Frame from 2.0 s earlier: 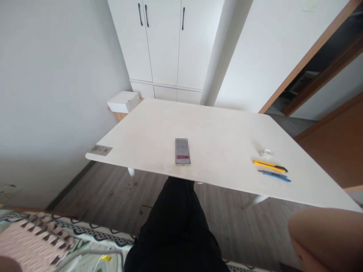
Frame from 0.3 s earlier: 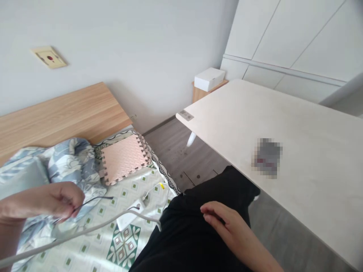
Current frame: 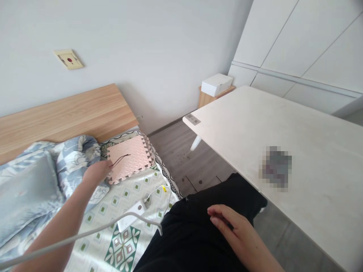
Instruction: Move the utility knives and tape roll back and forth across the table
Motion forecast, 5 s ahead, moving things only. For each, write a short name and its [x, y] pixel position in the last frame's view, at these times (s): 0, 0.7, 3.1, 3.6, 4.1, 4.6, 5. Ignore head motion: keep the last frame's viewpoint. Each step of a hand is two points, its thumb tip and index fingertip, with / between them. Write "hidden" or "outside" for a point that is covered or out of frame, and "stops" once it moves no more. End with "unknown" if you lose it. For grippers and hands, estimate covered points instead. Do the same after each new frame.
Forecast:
yellow utility knife: outside outside outside outside [310, 167] [293, 161] [274, 146]
blue utility knife: outside outside outside outside [296, 180] [285, 156] [266, 141]
left hand: [115, 167]/[112, 169] [181, 140]/[178, 141] [275, 154]/[272, 152] [277, 155]/[272, 154] [288, 175]/[294, 171] [292, 171]/[289, 161] [265, 148]/[264, 143]
right hand: [214, 218]/[208, 214] [306, 190]/[296, 187] unknown

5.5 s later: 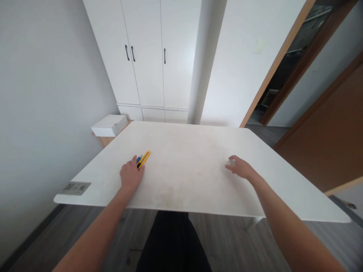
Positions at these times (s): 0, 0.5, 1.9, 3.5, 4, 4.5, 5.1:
yellow utility knife: [143, 160] [134, 157] [131, 158] stops
blue utility knife: [138, 160] [128, 158] [120, 164] stops
clear tape roll: [231, 162] [164, 161] [138, 160] [138, 160] [138, 160] [162, 162] [188, 165]
left hand: [142, 164]/[136, 156] [132, 161]/[125, 157] [169, 163]/[168, 162] [170, 164]/[170, 166] [168, 165]/[169, 160] [167, 165]/[169, 164] [170, 164]/[170, 166]
right hand: [227, 166]/[229, 160] [163, 168]/[164, 158] [197, 161]/[197, 166] [200, 158]/[201, 164] [143, 158]/[142, 155] [142, 161]/[139, 155] [190, 172]/[186, 162]

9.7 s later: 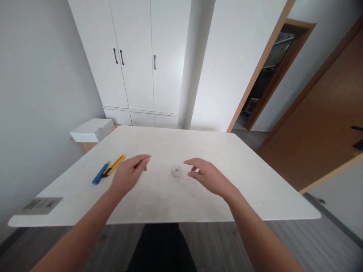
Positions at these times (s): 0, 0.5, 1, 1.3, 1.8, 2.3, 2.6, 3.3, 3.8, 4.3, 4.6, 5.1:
clear tape roll: [176, 171] [175, 173] [174, 174] [174, 173] [174, 174] [174, 174] [173, 173] [173, 173] [221, 163] [226, 166] [227, 167] [229, 167]
right hand: [191, 171]/[184, 161] [176, 180]/[172, 171] [177, 180]/[171, 173] [177, 180]/[171, 172] [177, 179]/[171, 172] [177, 179]/[171, 173] [176, 177]/[170, 172] [175, 178]/[170, 173] [223, 168]/[219, 161] [229, 174]/[225, 165] [211, 161]/[211, 157] [109, 172]/[106, 170]

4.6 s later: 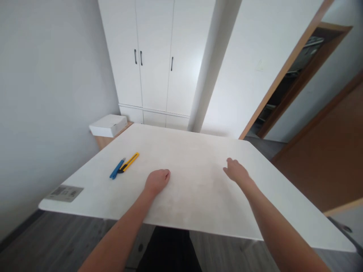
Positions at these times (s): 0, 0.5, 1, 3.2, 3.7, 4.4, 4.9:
yellow utility knife: [129, 162] [128, 162] [148, 158] [250, 189] stops
blue utility knife: [117, 168] [117, 168] [117, 168] hidden [250, 196] [256, 197] [256, 197]
right hand: [226, 168]/[226, 164] [125, 168]/[122, 166] [152, 157]/[152, 154] unknown

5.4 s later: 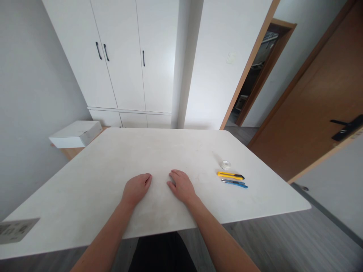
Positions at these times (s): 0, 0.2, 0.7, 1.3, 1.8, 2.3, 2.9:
right hand: [168, 182]/[168, 175] [168, 182]/[169, 175] [169, 182]/[168, 175] [169, 182]/[168, 175] [187, 182]/[184, 179] [238, 185]/[233, 181] [235, 180]/[230, 177]

